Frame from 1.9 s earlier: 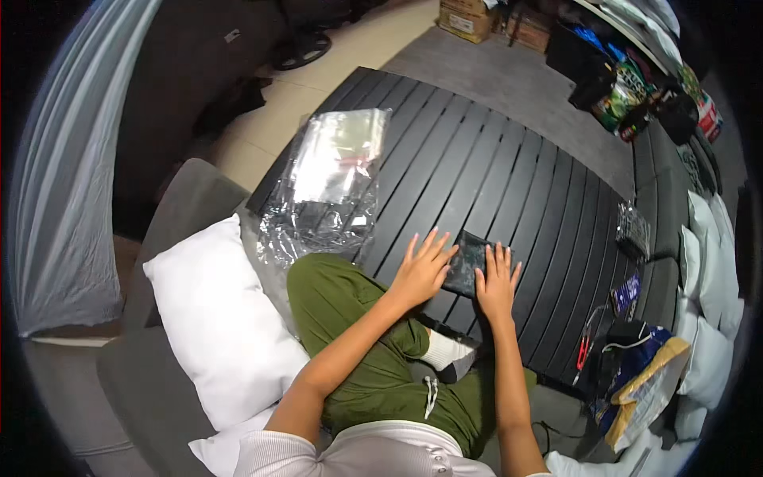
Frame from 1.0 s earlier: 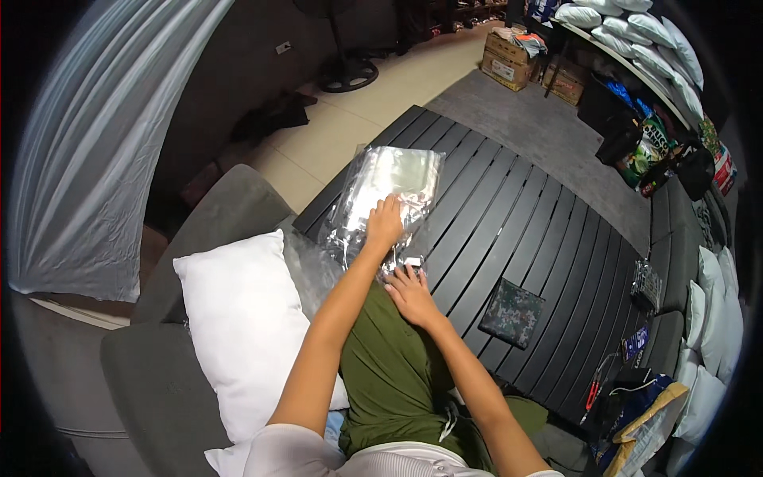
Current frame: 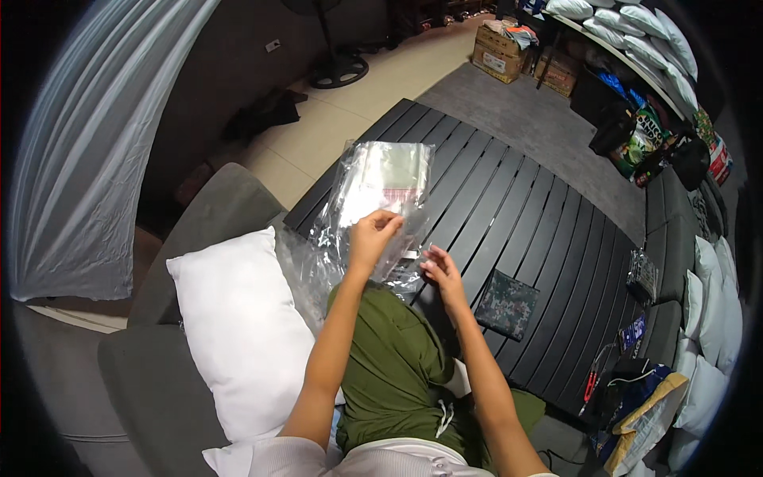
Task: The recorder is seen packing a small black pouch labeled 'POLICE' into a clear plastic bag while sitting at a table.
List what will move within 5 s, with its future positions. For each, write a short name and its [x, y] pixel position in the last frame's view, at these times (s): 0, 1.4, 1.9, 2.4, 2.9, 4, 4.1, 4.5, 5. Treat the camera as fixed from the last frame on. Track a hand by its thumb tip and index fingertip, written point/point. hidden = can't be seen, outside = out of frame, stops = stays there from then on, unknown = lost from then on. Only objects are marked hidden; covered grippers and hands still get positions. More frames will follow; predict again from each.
small clear plastic bag: [392, 240] [377, 236] [374, 234] [373, 235] [346, 251] [351, 259] [378, 253] [468, 304] [499, 357]
left hand: [399, 220]/[398, 219] [320, 233]/[324, 219] [323, 232]/[329, 219] [322, 230]/[328, 219] [319, 234]/[327, 222] [349, 224]/[354, 219] [362, 223]/[366, 220] [436, 270]/[434, 269] [474, 330]/[477, 332]
right hand: [427, 263]/[431, 247] [434, 221]/[427, 215] [416, 215]/[415, 221] [418, 228]/[415, 210] [398, 228]/[399, 211] [379, 227]/[378, 211] [389, 228]/[384, 219] [518, 310]/[482, 293] [536, 352]/[539, 334]

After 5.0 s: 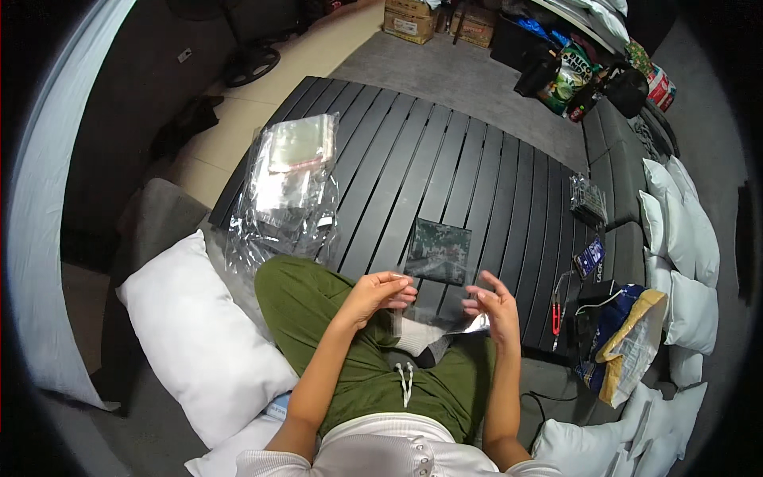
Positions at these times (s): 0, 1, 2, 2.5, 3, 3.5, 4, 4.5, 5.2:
dark camouflage POLICE pouch: [438, 252] [438, 252] [438, 252] [438, 252] [438, 252] [440, 241] [441, 238] [460, 276] [449, 278]
small clear plastic bag: [442, 305] [462, 326] [483, 321] [392, 274] [380, 245] [387, 239] stops
left hand: [405, 283]/[411, 284] [455, 322]/[454, 299] [428, 288]/[458, 282] [356, 256]/[355, 222] [346, 219]/[350, 194] [417, 271]/[430, 244] [414, 259]/[418, 245] [434, 257]/[431, 259] [423, 310]/[426, 294]
right hand: [481, 293]/[481, 274] [467, 333]/[469, 318] [480, 334]/[486, 310] [440, 329]/[436, 305] [432, 268]/[429, 249] [432, 265]/[430, 251] [459, 264]/[459, 251] [484, 253]/[484, 250] [469, 303]/[474, 308]

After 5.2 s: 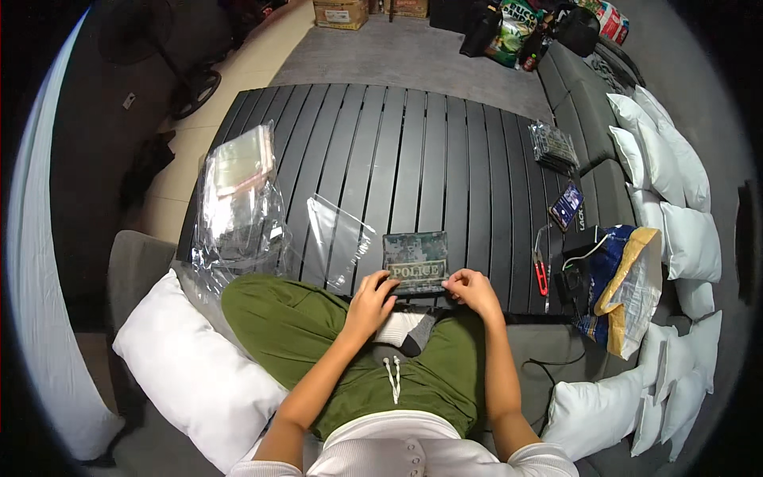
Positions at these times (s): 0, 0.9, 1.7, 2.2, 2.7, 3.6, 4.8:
dark camouflage POLICE pouch: [415, 262] [416, 262] [414, 261] [430, 277] [439, 295] [439, 307] [431, 310]
small clear plastic bag: [339, 241] [339, 241] [339, 241] [344, 233] [353, 232] [375, 264] [375, 256]
left hand: [396, 299]/[395, 283] [419, 297]/[433, 275] [427, 291]/[431, 271] [347, 250]/[343, 232] [376, 251]/[369, 237] [396, 258]/[390, 254] [395, 272]/[412, 240]
right hand: [445, 282]/[452, 286] [447, 289]/[445, 290] [437, 268]/[432, 266] [449, 278]/[445, 271] [458, 295]/[453, 289] [456, 302]/[454, 296] [441, 295]/[435, 290]

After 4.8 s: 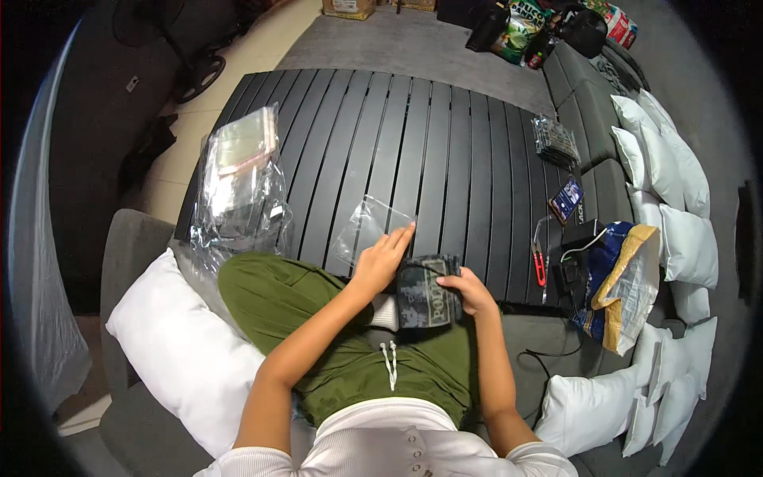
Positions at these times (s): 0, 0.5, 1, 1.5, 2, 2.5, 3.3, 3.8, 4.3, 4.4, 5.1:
dark camouflage POLICE pouch: [429, 292] [430, 268] [428, 281] [434, 278] [435, 265] [439, 268] [436, 275] [435, 273] [424, 262] [422, 263] [411, 279]
small clear plastic bag: [374, 236] [386, 244] [384, 246] [394, 249] [398, 242] [396, 243] [414, 239] [419, 246] [411, 247] [404, 244] [389, 261]
left hand: [394, 256]/[412, 223] [393, 265]/[412, 237] [384, 262]/[393, 248] [391, 264]/[403, 240] [398, 264]/[417, 241] [403, 281]/[430, 253] [413, 299]/[432, 265] [439, 303]/[434, 267] [445, 304]/[436, 268] [437, 297]/[429, 266] [417, 264]/[415, 252]
right hand: [439, 279]/[433, 274] [443, 253]/[438, 251] [441, 264]/[435, 261] [449, 261]/[440, 257] [456, 259]/[439, 253] [460, 263]/[443, 253] [453, 278]/[440, 264] [461, 279]/[446, 263] [447, 275]/[432, 264] [438, 275]/[427, 264] [417, 283]/[408, 271]

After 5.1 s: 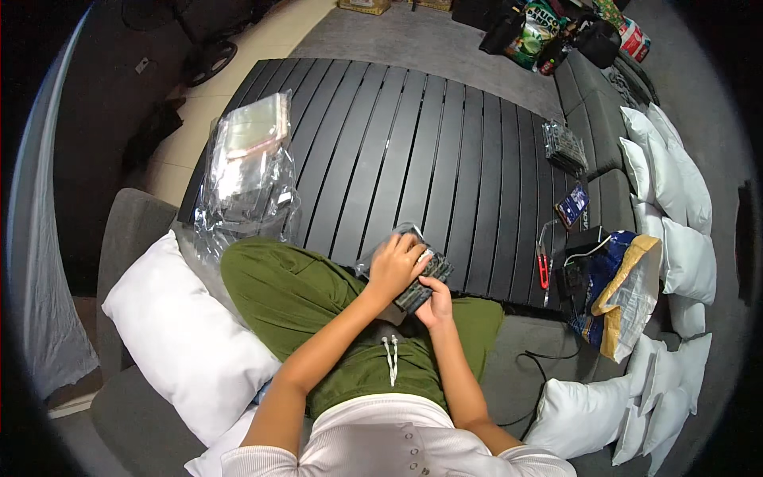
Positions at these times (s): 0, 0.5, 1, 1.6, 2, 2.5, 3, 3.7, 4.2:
dark camouflage POLICE pouch: [416, 273] [415, 276] [412, 273] [427, 246] [446, 242] [435, 264] [434, 259] [425, 249] [404, 251]
small clear plastic bag: [396, 254] [395, 256] [396, 255] [413, 236] [446, 238] [432, 251] [433, 252] [426, 249] [406, 257]
left hand: [424, 258]/[422, 246] [415, 258]/[413, 247] [409, 262]/[411, 245] [434, 265]/[446, 242] [470, 292]/[485, 263] [408, 243]/[417, 226] [415, 258]/[421, 248] [408, 269]/[419, 259] [350, 257]/[403, 249]
right hand: [421, 278]/[413, 266] [424, 272]/[415, 262] [419, 278]/[411, 265] [430, 267]/[422, 248] [459, 270]/[448, 254] [448, 284]/[439, 274] [429, 280]/[437, 257] [433, 272]/[435, 263] [441, 300]/[450, 282]

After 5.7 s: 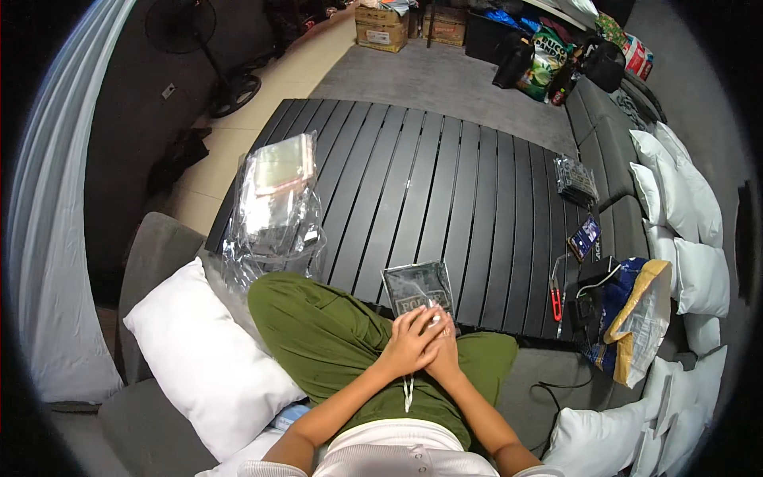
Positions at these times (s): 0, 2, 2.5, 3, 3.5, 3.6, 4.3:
left hand: [438, 347]/[444, 321] [455, 331]/[455, 324] [456, 332]/[456, 323] [405, 311]/[401, 289] [405, 313]/[403, 295] [406, 314]/[406, 293] [405, 312]/[410, 282]
right hand: [414, 339]/[423, 311] [419, 313]/[424, 285] [422, 320]/[426, 297] [425, 332]/[410, 316] [420, 320]/[427, 296] [420, 317]/[429, 294] [419, 303]/[439, 279]

